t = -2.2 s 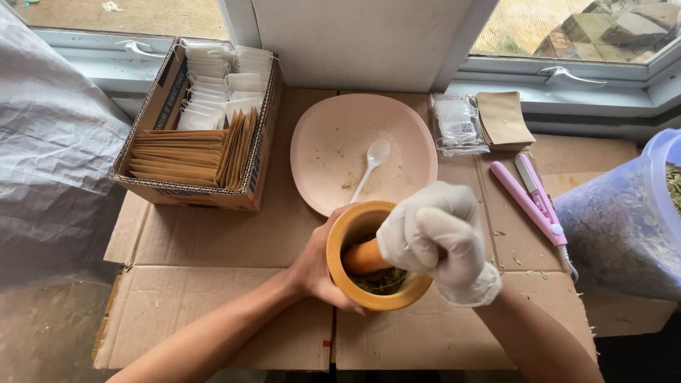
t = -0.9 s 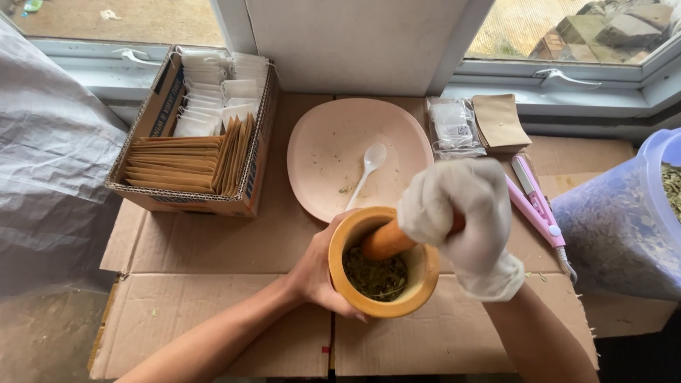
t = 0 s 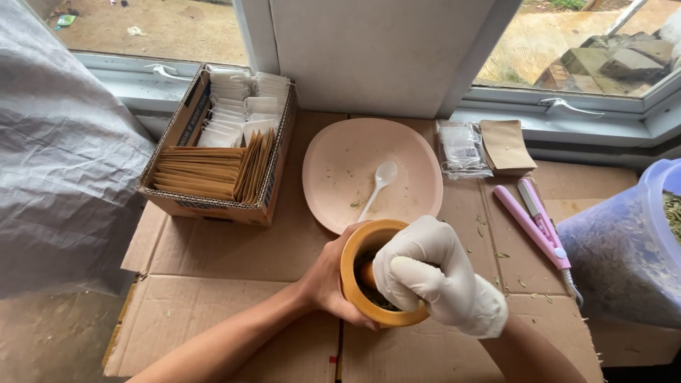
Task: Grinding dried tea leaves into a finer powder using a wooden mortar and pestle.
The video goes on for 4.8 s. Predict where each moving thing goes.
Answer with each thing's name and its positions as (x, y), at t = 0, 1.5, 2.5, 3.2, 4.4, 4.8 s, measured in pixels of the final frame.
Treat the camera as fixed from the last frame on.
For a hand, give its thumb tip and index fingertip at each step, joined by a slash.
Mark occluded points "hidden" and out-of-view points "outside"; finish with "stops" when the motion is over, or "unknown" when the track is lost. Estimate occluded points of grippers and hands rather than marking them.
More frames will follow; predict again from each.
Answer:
wooden pestle: (396, 274) (413, 278) (402, 270) (409, 278) (396, 268) (410, 292)
right hand: (394, 278)/(422, 297) (390, 242)/(427, 284) (417, 254)/(428, 295) (400, 228)/(435, 278) (384, 248)/(411, 296) (400, 276)/(435, 313)

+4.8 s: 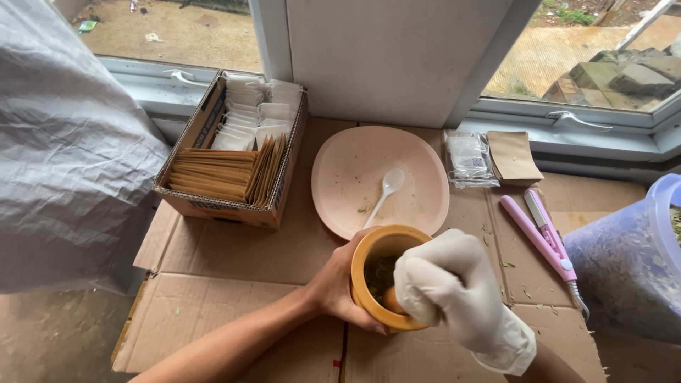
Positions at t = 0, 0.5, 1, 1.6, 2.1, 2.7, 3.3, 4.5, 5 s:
wooden pestle: (417, 295) (420, 290) (418, 285) (417, 283) (410, 262) (415, 262) (421, 258) (426, 252) (426, 250)
wooden mortar: (398, 278) (401, 284) (403, 286) (400, 292) (390, 271) (397, 273) stops
left hand: (383, 331)/(393, 232) (384, 339)/(399, 236) (382, 341)/(400, 240) (385, 346)/(395, 244) (356, 307)/(358, 206) (386, 330)/(378, 249) (388, 328)/(381, 220) (390, 326)/(387, 218) (390, 324)/(387, 215)
right hand: (408, 278)/(442, 316) (396, 264)/(436, 304) (410, 231)/(440, 278) (439, 247)/(447, 296) (377, 246)/(399, 275) (402, 241)/(424, 273) (413, 255)/(427, 278) (432, 212)/(444, 234) (439, 206)/(447, 231)

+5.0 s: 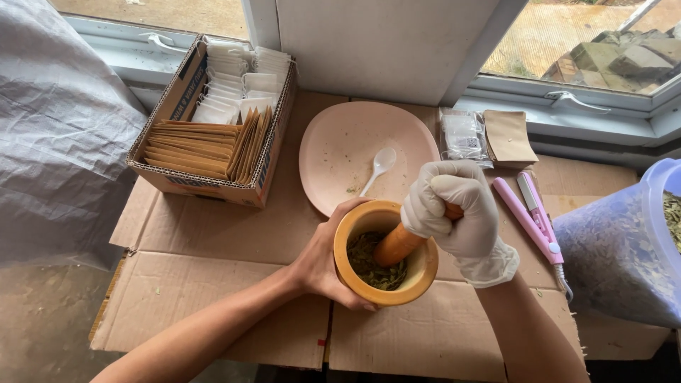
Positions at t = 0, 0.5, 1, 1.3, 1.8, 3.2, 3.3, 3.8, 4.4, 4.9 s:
wooden pestle: (413, 232) (405, 252) (402, 230) (401, 247) (388, 243) (415, 249) (421, 250) (400, 250) (390, 260) (389, 257)
right hand: (428, 186)/(436, 213) (399, 267)/(422, 283) (426, 174)/(439, 198) (399, 216)/(418, 244) (371, 233)/(398, 268) (459, 200)/(452, 236) (464, 206)/(464, 238) (389, 193)/(403, 230) (389, 258)/(402, 282) (383, 213)/(393, 258)

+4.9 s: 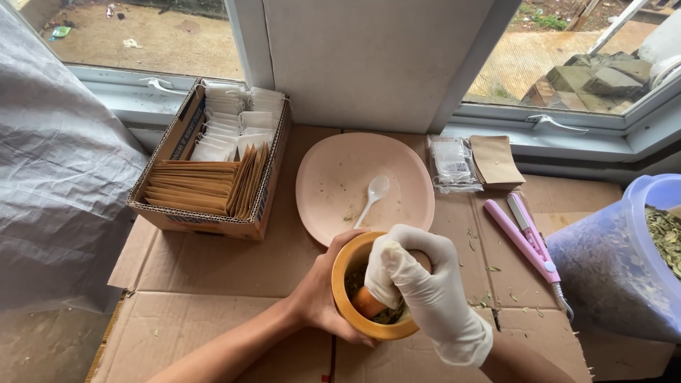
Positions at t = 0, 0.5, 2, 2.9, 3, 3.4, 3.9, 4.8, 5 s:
wooden pestle: (387, 285) (396, 299) (392, 295) (383, 273) (383, 290) (387, 265) (396, 261) (391, 279) (396, 261)
wooden mortar: (380, 285) (382, 284) (379, 280) (378, 274) (378, 273) (375, 264) stops
left hand: (368, 343)/(365, 227) (371, 343)/(368, 228) (374, 335)/(367, 225) (371, 329)/(361, 219) (373, 329)/(361, 220) (374, 319)/(360, 210) (379, 321)/(366, 211) (375, 318)/(358, 212) (378, 320)/(361, 211)
right hand: (379, 243)/(392, 285) (418, 256)/(433, 308) (387, 293)/(413, 323) (386, 261)/(398, 296) (383, 296)/(402, 323) (378, 257)/(397, 294) (398, 234)/(402, 275) (378, 274)/(397, 309) (393, 240)/(407, 274)

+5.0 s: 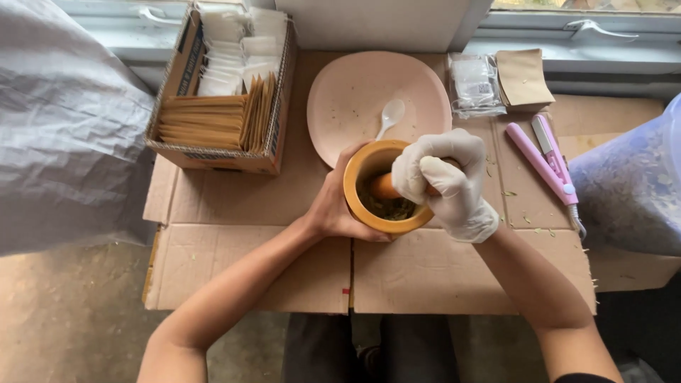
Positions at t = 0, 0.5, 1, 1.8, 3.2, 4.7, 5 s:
wooden pestle: (410, 181) (407, 184) (412, 184) (408, 183) (395, 205) (412, 179) (397, 192)
right hand: (407, 160)/(421, 193) (399, 172)/(418, 208) (395, 160)/(414, 203) (392, 169)/(408, 206) (394, 194)/(407, 228) (446, 177)/(443, 213) (373, 188)/(394, 218)

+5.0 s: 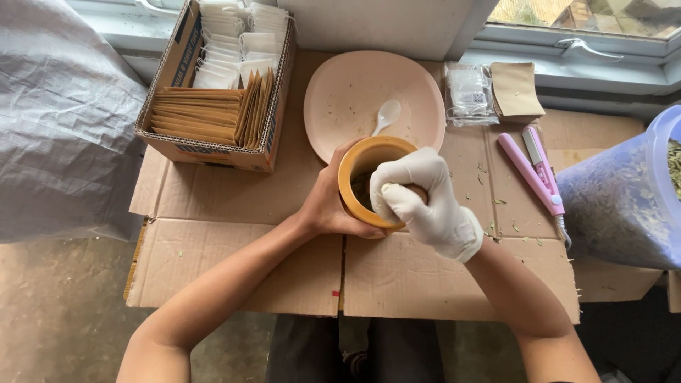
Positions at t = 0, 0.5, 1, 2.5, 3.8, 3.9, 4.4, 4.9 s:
wooden pestle: (396, 194) (409, 183) (413, 198) (412, 183) (397, 195) (402, 204) (414, 194) (405, 205)
right hand: (372, 189)/(391, 220) (428, 149)/(426, 188) (426, 159)/(424, 195) (411, 167)/(423, 197) (388, 185)/(394, 212) (383, 208)/(409, 234) (390, 192)/(405, 224) (380, 205)/(407, 235)

